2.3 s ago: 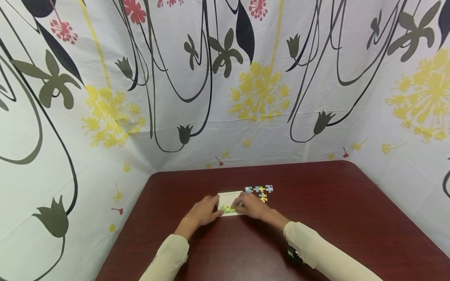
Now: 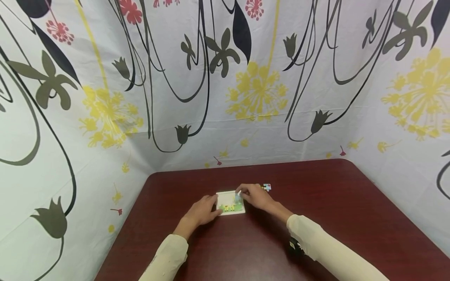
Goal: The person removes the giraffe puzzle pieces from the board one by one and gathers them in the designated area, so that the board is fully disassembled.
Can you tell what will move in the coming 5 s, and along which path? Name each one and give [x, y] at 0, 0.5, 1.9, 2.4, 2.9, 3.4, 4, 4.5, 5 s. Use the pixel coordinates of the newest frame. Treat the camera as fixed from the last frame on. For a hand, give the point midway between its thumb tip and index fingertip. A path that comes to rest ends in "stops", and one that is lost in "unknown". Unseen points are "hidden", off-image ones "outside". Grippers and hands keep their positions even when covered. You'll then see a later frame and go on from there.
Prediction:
light blue puzzle piece: [238, 198] [250, 191] [270, 194] stops
right hand: [242, 194] [256, 188] [275, 191] [274, 189] [261, 193] [245, 199] [233, 203] [228, 205] [228, 206]

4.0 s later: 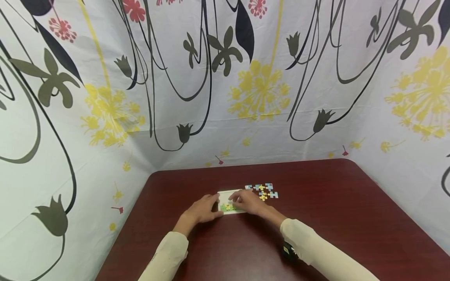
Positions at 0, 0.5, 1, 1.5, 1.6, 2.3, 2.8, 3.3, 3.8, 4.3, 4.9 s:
green corner puzzle piece with a yellow patch: [223, 208] [223, 208] [223, 208] [223, 207] [223, 207] [231, 204] [244, 200] [249, 200] [253, 203] stops
right hand: [235, 202] [229, 204] [230, 205] [229, 205] [229, 204] [235, 198] [249, 195] [255, 196] [257, 199] stops

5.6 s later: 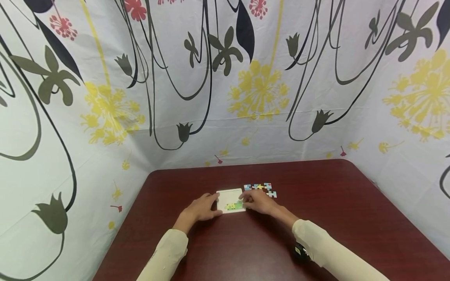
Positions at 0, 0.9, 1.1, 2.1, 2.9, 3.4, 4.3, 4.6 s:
yellow and green giraffe-legs puzzle piece: [231, 206] [231, 206] [231, 206] [236, 202] [252, 198] [260, 201] [261, 204] [262, 206]
right hand: [245, 202] [237, 206] [237, 207] [242, 199] [259, 195] [267, 198] [268, 199] [263, 200]

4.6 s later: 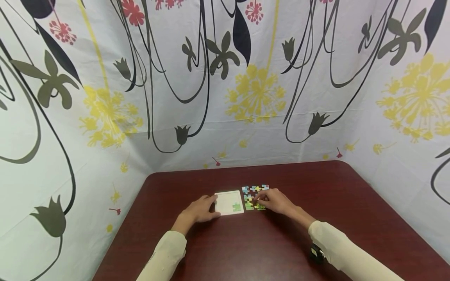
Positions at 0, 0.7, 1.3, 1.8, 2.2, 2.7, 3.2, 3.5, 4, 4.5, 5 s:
green corner puzzle piece: [237, 208] [237, 208] [237, 208] [236, 207] [236, 206] [242, 204] [251, 202] [254, 202] [261, 201] [268, 201] [270, 202]
right hand: [261, 201] [247, 203] [240, 206] [239, 206] [240, 203] [247, 200] [255, 198] [259, 198] [265, 197] [272, 197] [275, 199]

